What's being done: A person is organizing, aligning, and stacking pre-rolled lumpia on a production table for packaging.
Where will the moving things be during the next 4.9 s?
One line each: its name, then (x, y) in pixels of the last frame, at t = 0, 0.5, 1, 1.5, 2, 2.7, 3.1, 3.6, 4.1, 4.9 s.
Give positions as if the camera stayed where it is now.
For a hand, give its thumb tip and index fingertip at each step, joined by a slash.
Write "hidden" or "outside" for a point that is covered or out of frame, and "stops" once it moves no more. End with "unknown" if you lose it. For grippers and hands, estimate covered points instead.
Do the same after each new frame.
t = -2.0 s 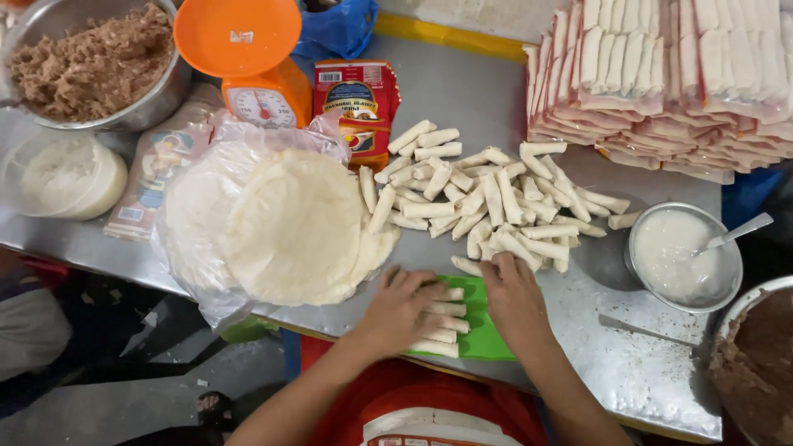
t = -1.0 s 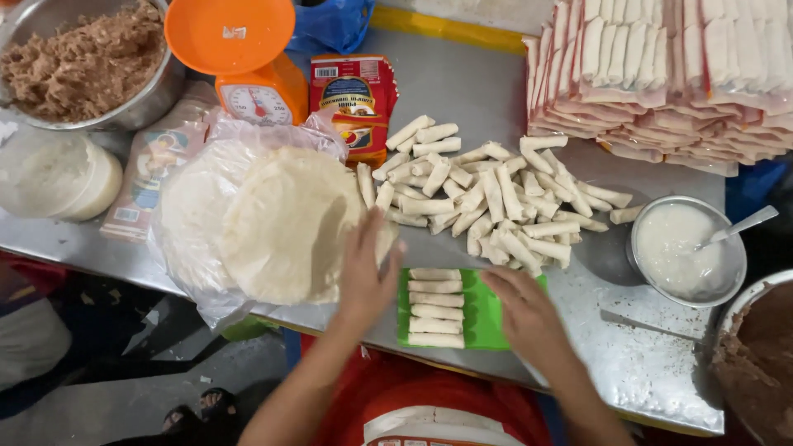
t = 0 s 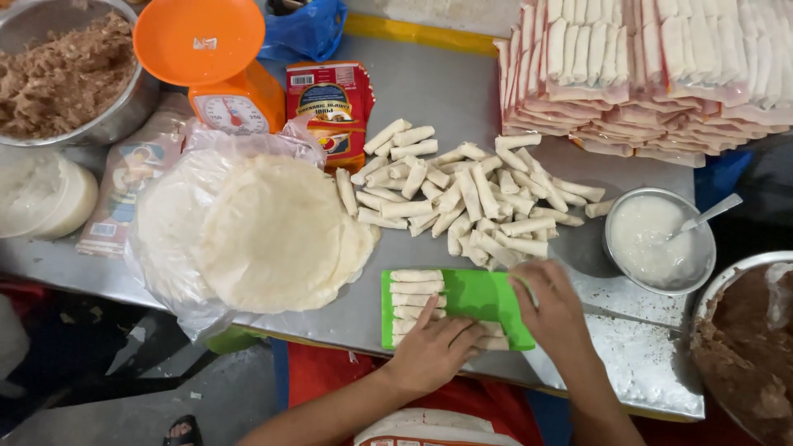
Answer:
batch of aligned lumpia rolls: (428, 310) (428, 310) (428, 310) (428, 310) (428, 310) (428, 310) (428, 310) (428, 310) (453, 313) (452, 307)
lumpia roll: (488, 343) (486, 350) (486, 350) (486, 350) (486, 350) (486, 350) (486, 350) (486, 350) (462, 352) (461, 352)
lumpia roll: (488, 330) (486, 335) (486, 335) (486, 335) (486, 335) (486, 335) (486, 335) (486, 335) (464, 338) (462, 339)
left hand: (479, 347)/(484, 327) (484, 349)/(486, 326) (472, 334)/(487, 314) (495, 363)/(486, 297) (498, 370)/(489, 312) (498, 364)/(479, 312) (512, 370)/(500, 281) (507, 367)/(498, 287) (392, 313)/(396, 247) (326, 161)/(329, 153)
right hand: (510, 285)/(510, 271) (509, 321)/(493, 309) (498, 309)/(479, 291) (522, 272)/(519, 245) (521, 279)/(515, 257) (512, 303)/(490, 289) (516, 258)/(515, 228) (513, 318)/(511, 294) (526, 319)/(519, 271) (571, 337)/(595, 299)

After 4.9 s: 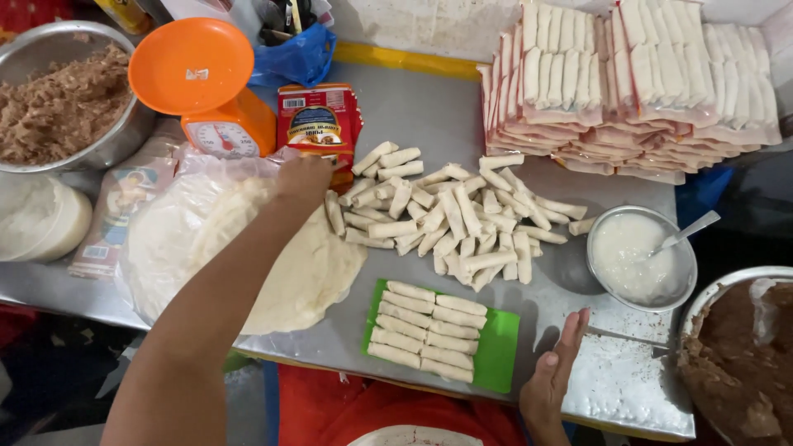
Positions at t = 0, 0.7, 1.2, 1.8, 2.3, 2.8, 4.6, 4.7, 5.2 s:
green plastic sheet: (444, 336) (442, 326) (447, 334) (484, 343) (489, 347) (472, 346) (636, 277) (570, 301) (461, 333)
batch of aligned lumpia rolls: (428, 331) (428, 331) (438, 340) (459, 342) (465, 347) (448, 350) (471, 362) (473, 370) (207, 50)
printed plastic packaging bag: (317, 136) (347, 240) (376, 343) (353, 304) (362, 293) (357, 293) (471, 355) (473, 363) (199, 50)
left hand: (317, 182)/(320, 173) (489, 408)/(492, 360) (386, 302)/(366, 317) (389, 301)/(395, 281) (396, 297)/(406, 293) (400, 321)/(409, 294) (460, 373)/(470, 350) (445, 366)/(459, 351) (119, 25)/(123, 30)
right hand: (554, 354)/(577, 315) (451, 368)/(461, 357) (436, 386)/(445, 311) (476, 394)/(488, 315) (485, 388)/(494, 331) (471, 391)/(475, 337) (686, 374)/(740, 312) (640, 335)/(654, 315) (537, 347)/(564, 325)

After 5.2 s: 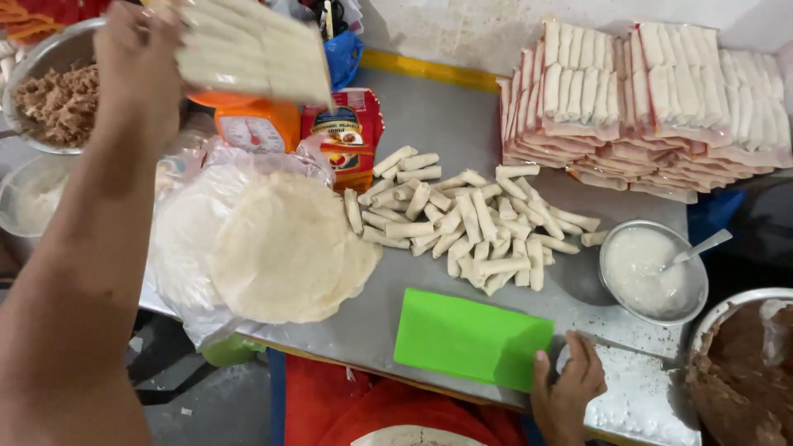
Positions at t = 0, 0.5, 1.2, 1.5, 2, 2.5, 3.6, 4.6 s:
green plastic sheet: (472, 341) (472, 341) (472, 341) (472, 341) (538, 223) (482, 149) stops
batch of aligned lumpia rolls: (248, 50) (222, 43) (224, 61) stops
printed plastic packaging bag: (242, 50) (218, 42) (219, 63) stops
thin round lumpia wrapper: hidden hidden hidden hidden (293, 244) (294, 243) (493, 336) (493, 344)
pile of loose lumpia rolls: (473, 219) (473, 219) (473, 219) (473, 219) (473, 219) (473, 215) (474, 202) (474, 202)
left hand: (168, 23)/(172, 28) (146, 27)/(151, 47) (40, 101)/(101, 117) (47, 94)/(100, 106) (254, 203)/(237, 187) (260, 239)/(259, 236) (429, 350)/(443, 340) (459, 325)/(454, 304)
right hand: (543, 356)/(571, 336) (566, 379)/(603, 351) (567, 376)/(603, 350) (540, 386)/(578, 348) (594, 296)/(592, 292) (469, 302)/(473, 286) (441, 333)/(438, 330) (473, 315)/(464, 318)

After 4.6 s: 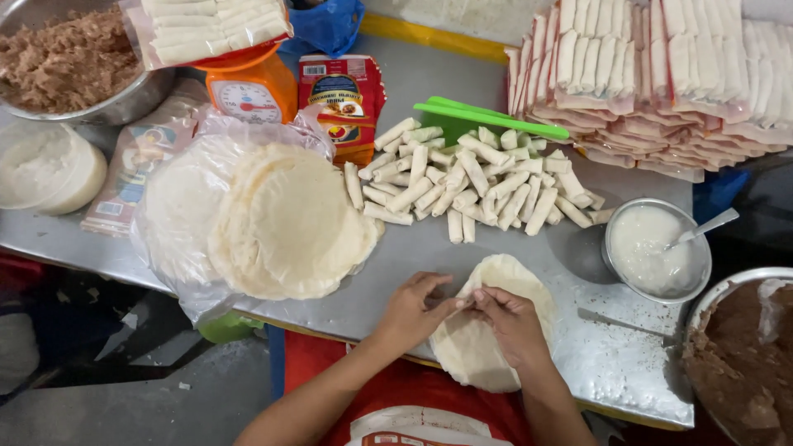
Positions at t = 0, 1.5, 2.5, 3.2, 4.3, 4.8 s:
thin round lumpia wrapper: (493, 322) (502, 317) (539, 301) (535, 293) (499, 301) (499, 306)
round lumpia wrapper: (491, 325) (481, 315) (438, 273) (299, 215) stops
left hand: (461, 303)/(455, 283) (451, 306)/(457, 278) (384, 251)/(384, 246) (486, 344)/(514, 320) (481, 347)/(479, 346) (478, 353)/(478, 350)
right hand: (474, 293)/(465, 297) (474, 331)/(480, 337) (610, 302)/(590, 286) (576, 303)/(586, 269) (490, 288)/(498, 252) (536, 332)/(553, 300)

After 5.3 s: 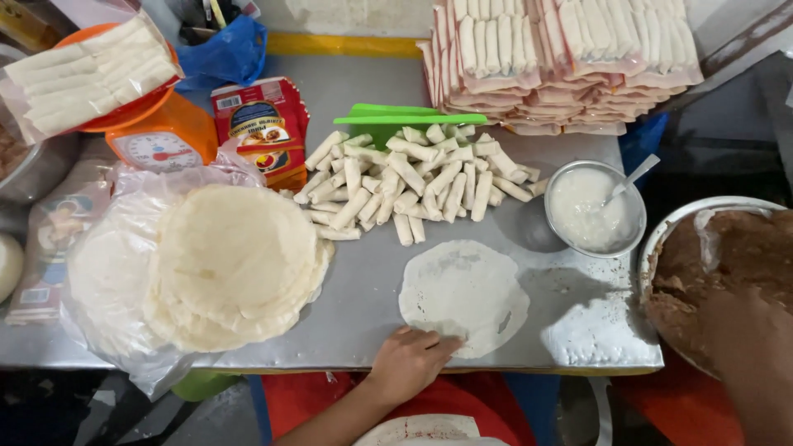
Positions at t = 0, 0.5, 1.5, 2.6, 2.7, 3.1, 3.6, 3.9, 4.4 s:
thin round lumpia wrapper: (463, 297) (463, 297) (463, 297) (463, 297) (463, 297) (463, 297) (478, 273) (467, 275) (466, 277)
metal knife: hidden hidden (689, 287) (490, 308) (499, 307) (504, 311) (556, 292) (594, 279) (594, 279)
portion of meat filling: hidden hidden (641, 275) (456, 306) (461, 307) (464, 308) hidden hidden hidden
left hand: (448, 344)/(459, 340) (448, 346)/(461, 341) (446, 349)/(458, 334) (443, 345)/(451, 340) (443, 346)/(452, 339) (447, 346)/(454, 340) (467, 279)/(460, 265) (454, 300)/(465, 268) (452, 300)/(458, 281)
right hand: (707, 317)/(714, 318) (697, 309)/(703, 319) (715, 323)/(682, 287) (546, 324)/(500, 309) (552, 322)/(505, 307) (551, 323)/(511, 309) (744, 312)/(729, 294) (500, 302)/(496, 271) (501, 312)/(488, 290)

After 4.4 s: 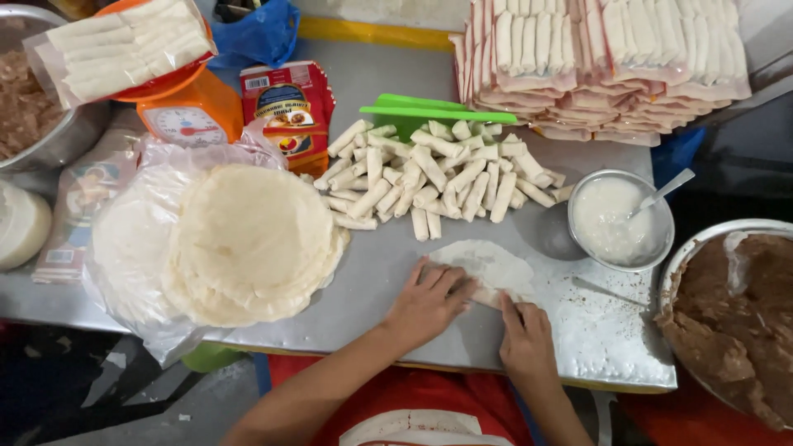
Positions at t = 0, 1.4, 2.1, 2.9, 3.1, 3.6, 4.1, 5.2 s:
thin round lumpia wrapper: (481, 278) (455, 285) (465, 288) (464, 288) (468, 286) (470, 280) (474, 280) (471, 291)
left hand: (465, 300)/(473, 282) (441, 311)/(426, 283) (451, 323)/(463, 314) (458, 319)/(450, 277) (460, 319)/(456, 288) (452, 310)/(463, 305) (469, 282)/(466, 282) (447, 293)/(461, 270)
right hand: (514, 316)/(502, 293) (468, 328)/(454, 310) (467, 331)/(471, 321) (470, 321)/(467, 295) (476, 318)/(469, 284) (483, 305)/(472, 281) (480, 289)/(476, 285) (492, 300)/(485, 277)

